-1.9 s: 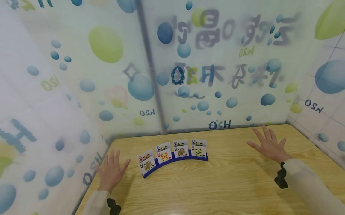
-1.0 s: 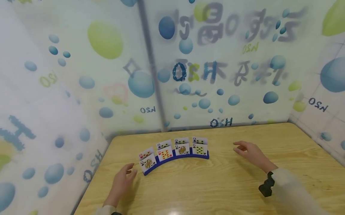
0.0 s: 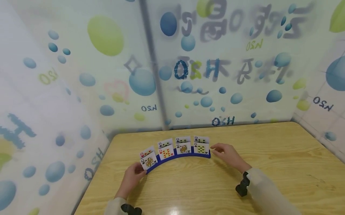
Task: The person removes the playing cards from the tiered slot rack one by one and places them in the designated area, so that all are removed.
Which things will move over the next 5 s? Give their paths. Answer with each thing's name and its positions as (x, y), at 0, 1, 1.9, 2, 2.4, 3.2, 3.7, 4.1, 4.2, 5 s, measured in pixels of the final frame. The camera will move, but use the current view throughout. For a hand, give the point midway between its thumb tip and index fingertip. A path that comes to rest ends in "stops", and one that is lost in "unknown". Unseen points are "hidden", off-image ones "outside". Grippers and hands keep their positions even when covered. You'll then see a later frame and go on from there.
ten of spades playing card: (202, 149) (202, 148) (202, 148) (203, 148) (207, 148) (225, 144) (224, 139) (223, 138) (222, 139) (223, 141)
right hand: (209, 150) (206, 153) (207, 152) (208, 152) (212, 151) (229, 147) (229, 142) stops

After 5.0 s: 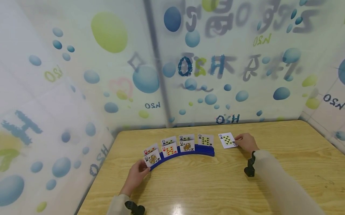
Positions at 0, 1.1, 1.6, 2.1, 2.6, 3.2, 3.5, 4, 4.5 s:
ten of spades playing card: (205, 140) (205, 140) (205, 140) (206, 141) (206, 141) (209, 138) (216, 136) (234, 133) (242, 136)
right hand: (233, 142) (221, 140) (210, 146) (209, 148) (210, 147) (214, 144) (221, 141) (239, 138) (248, 140)

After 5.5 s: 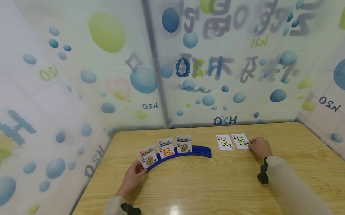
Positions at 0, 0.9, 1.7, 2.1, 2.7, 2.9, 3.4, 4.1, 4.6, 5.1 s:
queen of clubs playing card: (184, 148) (184, 148) (184, 148) (184, 148) (184, 148) (184, 148) (184, 148) (186, 147) (194, 143) (211, 138)
right hand: (248, 145) (237, 140) (198, 145) (191, 147) (190, 151) (189, 151) (189, 152) (191, 149) (198, 147) (215, 142)

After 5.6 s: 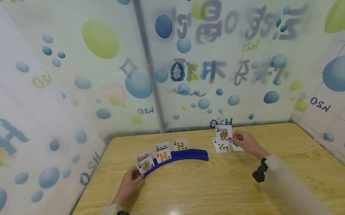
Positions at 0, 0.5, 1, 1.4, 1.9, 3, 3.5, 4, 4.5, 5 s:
queen of clubs playing card: (224, 134) (240, 133) (250, 137) (255, 142) hidden (254, 143) stops
right hand: (229, 140) (245, 137) (258, 138) (263, 144) unknown

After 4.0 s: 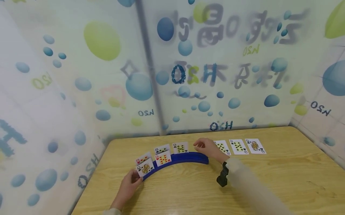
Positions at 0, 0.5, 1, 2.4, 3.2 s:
ten of clubs playing card: (181, 148) (181, 148) (181, 149) (198, 139) (234, 133)
right hand: (192, 147) (185, 153) (186, 154) (204, 144) (240, 140)

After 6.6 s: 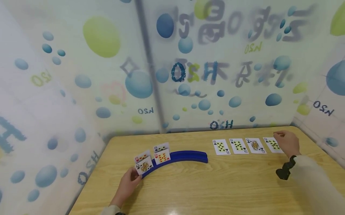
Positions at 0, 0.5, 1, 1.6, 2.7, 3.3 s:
right hand: (272, 133) (235, 130) (201, 140) (177, 148) (167, 158) (167, 158)

